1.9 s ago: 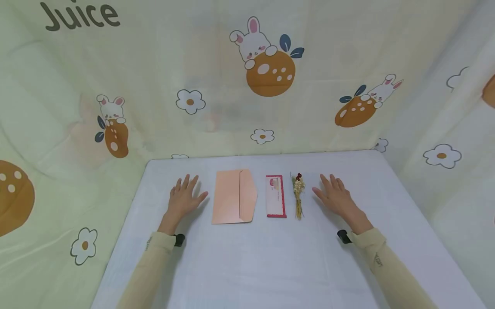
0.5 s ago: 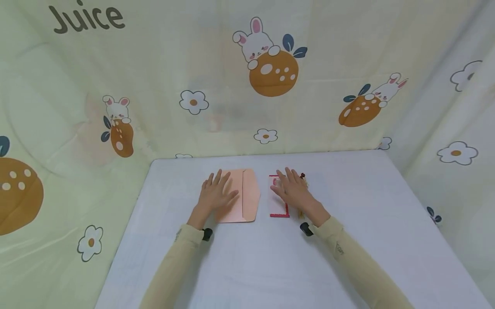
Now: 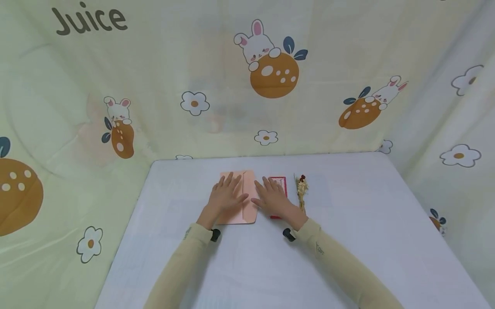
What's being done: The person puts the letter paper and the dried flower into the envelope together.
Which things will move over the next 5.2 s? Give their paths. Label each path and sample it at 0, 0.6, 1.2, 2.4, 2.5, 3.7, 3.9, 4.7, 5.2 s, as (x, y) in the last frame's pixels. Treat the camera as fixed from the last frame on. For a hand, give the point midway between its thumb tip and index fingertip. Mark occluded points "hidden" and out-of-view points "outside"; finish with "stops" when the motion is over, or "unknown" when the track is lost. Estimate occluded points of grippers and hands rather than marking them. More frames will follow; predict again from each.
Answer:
left hand: (252, 184) (256, 190) (252, 193) (250, 197) stops
right hand: (262, 189) (256, 196) (257, 198) (259, 197) (261, 196) (286, 188) (287, 190) (293, 188) (288, 184)

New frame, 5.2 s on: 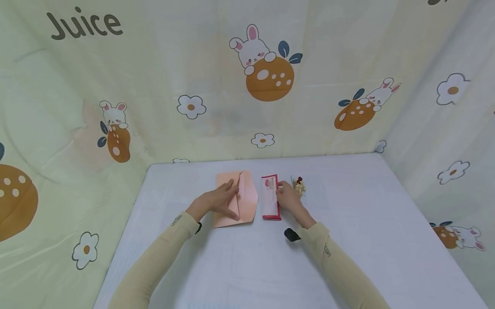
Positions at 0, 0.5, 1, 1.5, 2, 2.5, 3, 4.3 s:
red-bordered folded letter paper: (271, 197) (264, 196) (255, 196) (248, 197) (242, 197) (239, 199) hidden hidden
right hand: (285, 186) (278, 183) (268, 183) (261, 185) (252, 187) (246, 191) (244, 192) (269, 189)

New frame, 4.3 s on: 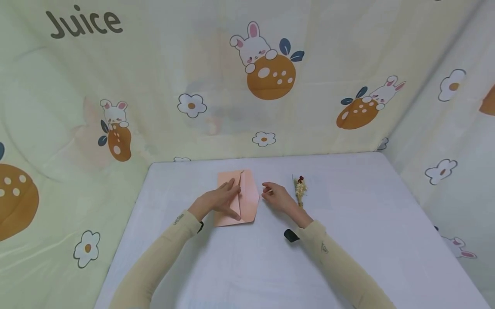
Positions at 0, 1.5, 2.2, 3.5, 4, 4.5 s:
small dried flower bouquet: (300, 197) (300, 194) (290, 187) (244, 192) (240, 194) hidden
right hand: (270, 188) (308, 192) (297, 184) (251, 187) (244, 190) (241, 192)

